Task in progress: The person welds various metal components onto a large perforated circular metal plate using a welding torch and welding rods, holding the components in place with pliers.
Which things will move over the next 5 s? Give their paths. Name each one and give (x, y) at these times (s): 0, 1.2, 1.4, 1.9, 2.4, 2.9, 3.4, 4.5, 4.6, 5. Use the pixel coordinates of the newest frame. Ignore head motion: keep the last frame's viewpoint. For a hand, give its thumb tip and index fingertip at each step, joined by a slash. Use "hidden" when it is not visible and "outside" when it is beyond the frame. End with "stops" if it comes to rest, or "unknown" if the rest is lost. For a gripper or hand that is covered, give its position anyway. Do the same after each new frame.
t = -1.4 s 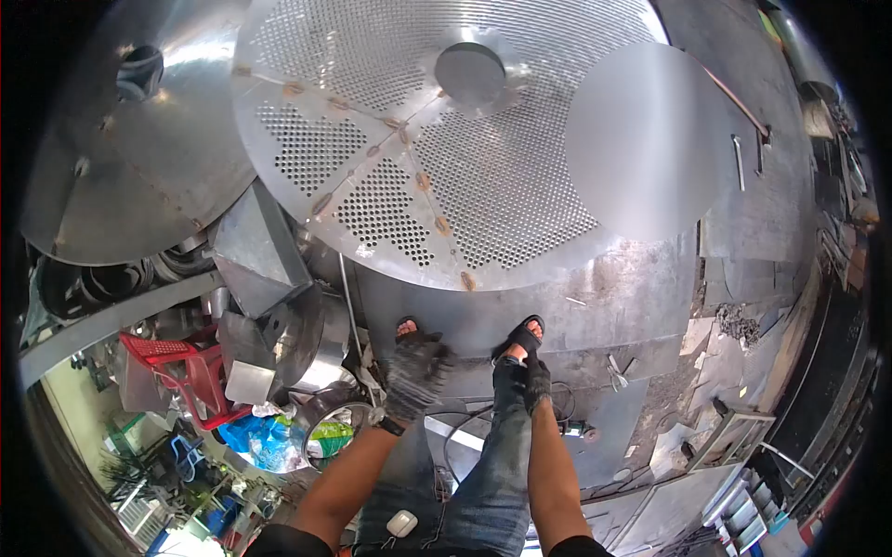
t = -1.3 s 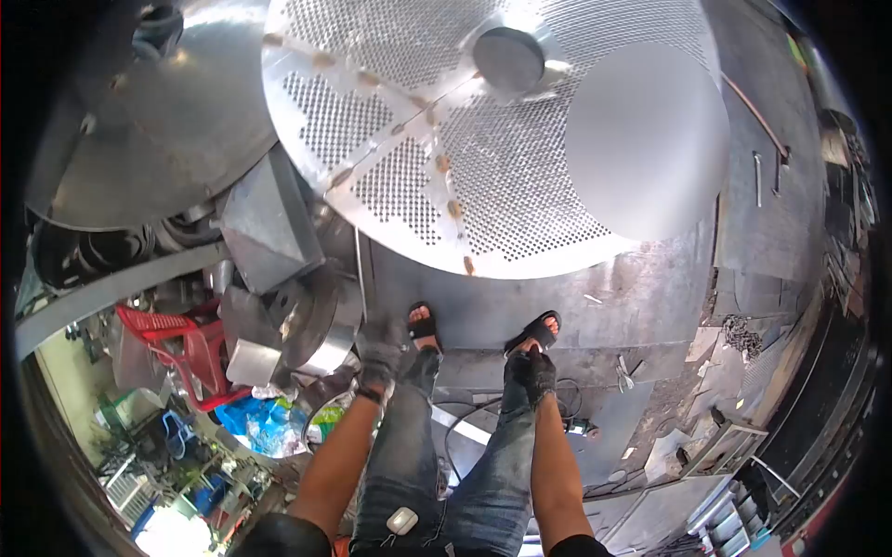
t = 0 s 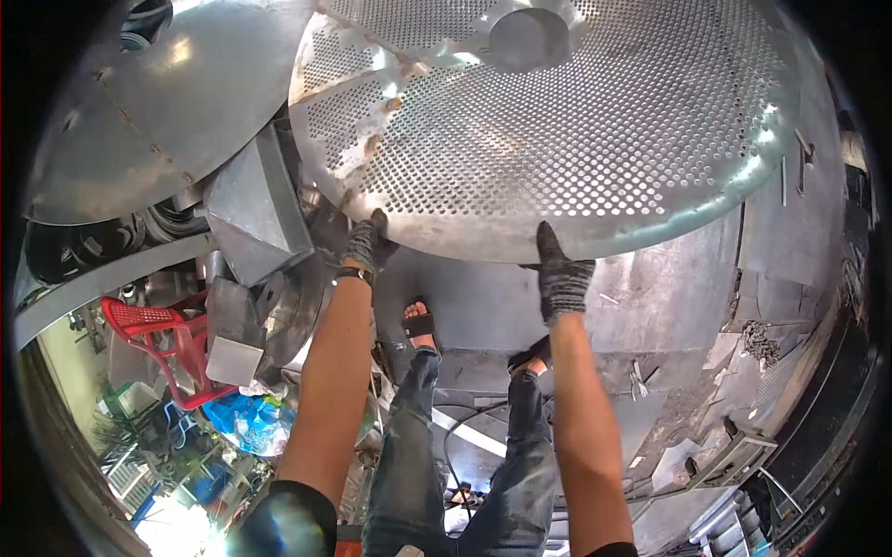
large perforated circular metal plate: (527, 106) (529, 101) (661, 156) (668, 156) (498, 131) (497, 142) (500, 140) (448, 138) (456, 144) (518, 138)
left hand: (385, 215)/(389, 214) (338, 164)/(332, 152) (389, 216)/(388, 217) (363, 259)/(372, 265) (353, 184)/(351, 193) (375, 210)/(364, 217) (360, 197)/(343, 204) (370, 213)/(366, 221) (382, 227)/(376, 232) (364, 208)/(344, 188)
right hand: (542, 231)/(567, 221) (624, 351)/(626, 342) (594, 377)/(600, 368) (593, 418)/(594, 416) (516, 251)/(543, 231) (544, 270)/(568, 267) (532, 263)/(561, 258) (558, 417)/(563, 408) (539, 407)/(543, 404) (512, 383)/(506, 397)

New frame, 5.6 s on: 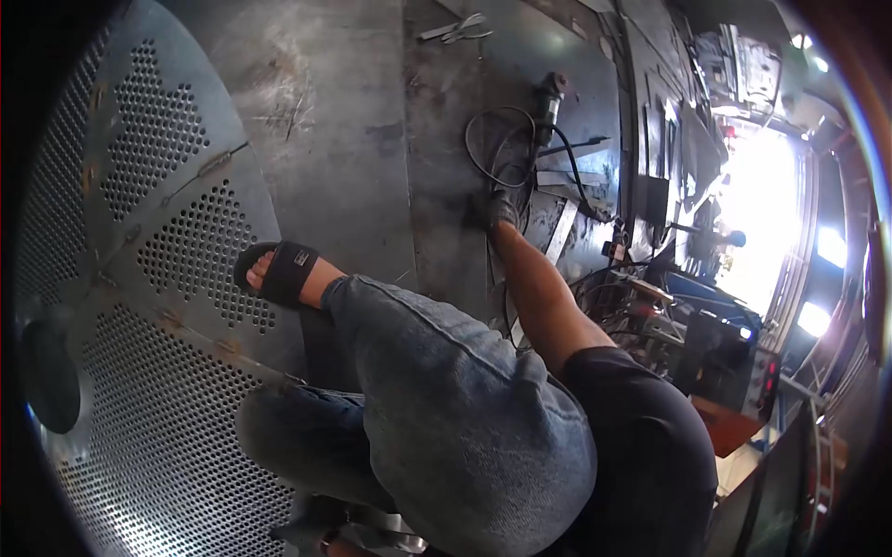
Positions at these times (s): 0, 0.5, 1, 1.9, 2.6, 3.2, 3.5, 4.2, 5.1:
welding torch with black hose: (585, 206) (597, 221) (574, 237) (545, 205) hidden hidden (527, 37) (167, 184) (75, 433)
left hand: (270, 500)/(269, 515) (280, 518)/(279, 524) (290, 513)/(271, 526) (292, 524)/(275, 538) (277, 530)/(300, 527) (281, 528)/(297, 529) (305, 517)/(281, 532) outside (189, 423)/(158, 439)
right hand: (464, 206)/(491, 202) (470, 230)/(482, 226) (488, 366)/(482, 363) (495, 369)/(494, 371) (265, 286)/(260, 275) (255, 273)/(256, 261) (514, 85)/(500, 55) (201, 181)/(197, 172) (87, 348)/(84, 335)

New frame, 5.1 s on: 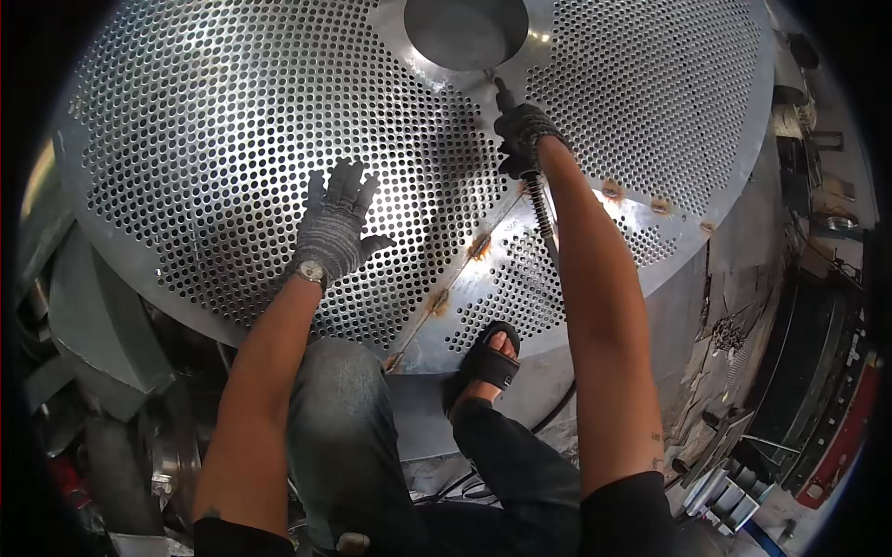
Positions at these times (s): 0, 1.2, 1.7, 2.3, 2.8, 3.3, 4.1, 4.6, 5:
right hand: (496, 134)/(504, 133) (499, 113)/(500, 89) (496, 112)/(500, 88) (499, 113)/(507, 120) (496, 111)/(500, 122) (494, 111)/(501, 119) (476, 132)/(478, 124) (483, 112)/(487, 112) (500, 143)/(503, 127)

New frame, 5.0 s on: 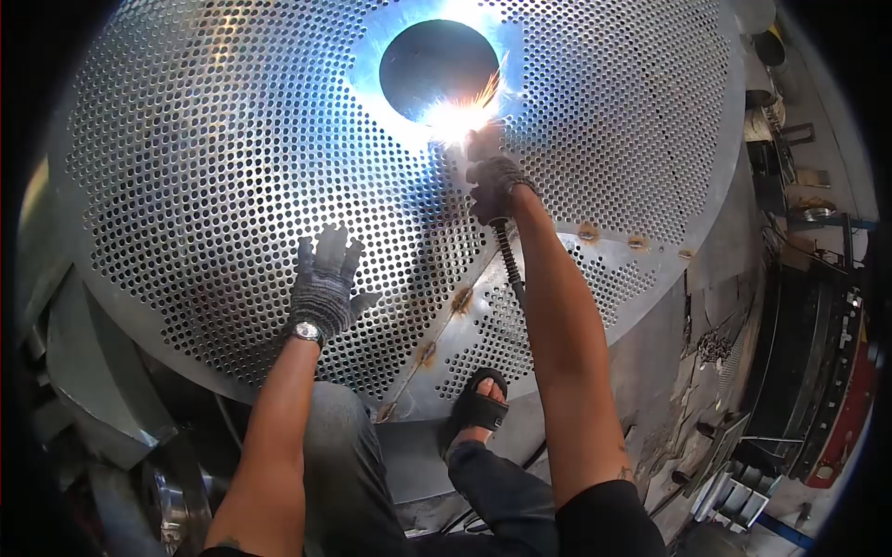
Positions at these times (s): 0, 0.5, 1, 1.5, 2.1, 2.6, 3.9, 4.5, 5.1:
right hand: (476, 202)/(477, 186) (463, 194)/(463, 187) (462, 195)/(464, 184) (465, 196)/(464, 183) (472, 196)/(473, 176) (477, 199)/(480, 189) (485, 183)/(478, 149) (476, 183)/(481, 171) (477, 183)/(476, 185)

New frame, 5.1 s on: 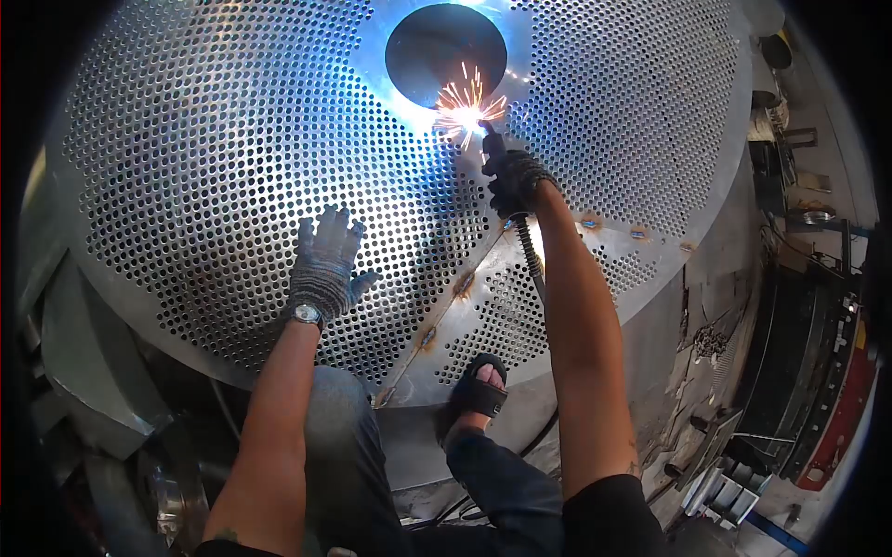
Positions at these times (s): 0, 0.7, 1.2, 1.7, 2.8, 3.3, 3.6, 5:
welding torch with black hose: (496, 150) (495, 153) (495, 154) (496, 154) (579, 195) (561, 260) (545, 258) (544, 256)
right hand: (483, 166)/(481, 169) (482, 171)/(482, 172) (489, 175)/(490, 136) (486, 173)/(491, 160) (565, 210)/(568, 215) (555, 251)/(552, 280) (537, 246)/(538, 276) (536, 244)/(534, 271)

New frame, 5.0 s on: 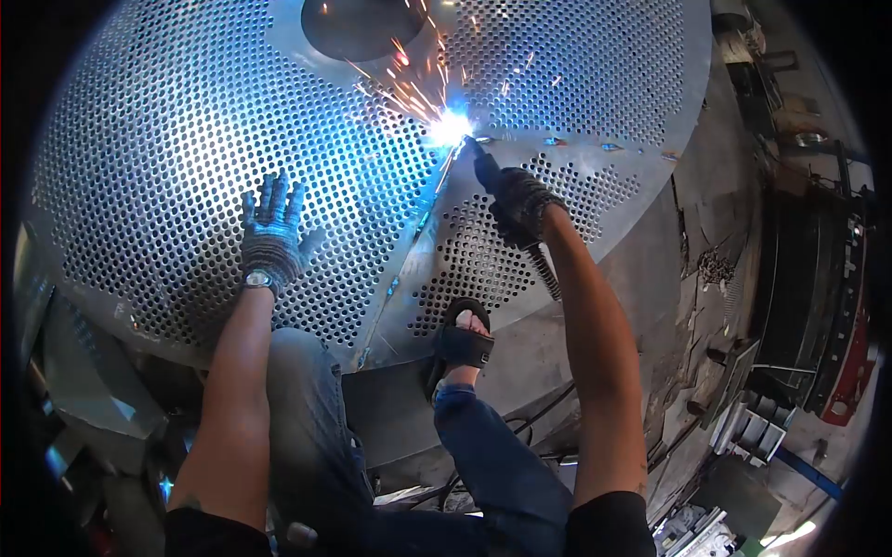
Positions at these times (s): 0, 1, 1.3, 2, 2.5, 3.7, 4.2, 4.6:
right hand: (474, 160)/(484, 193) (468, 164)/(479, 194) (474, 167)/(478, 200) (477, 168)/(487, 196) (485, 149)/(489, 208) (477, 165)/(494, 196) (489, 179)/(493, 161) (496, 202)/(495, 153)

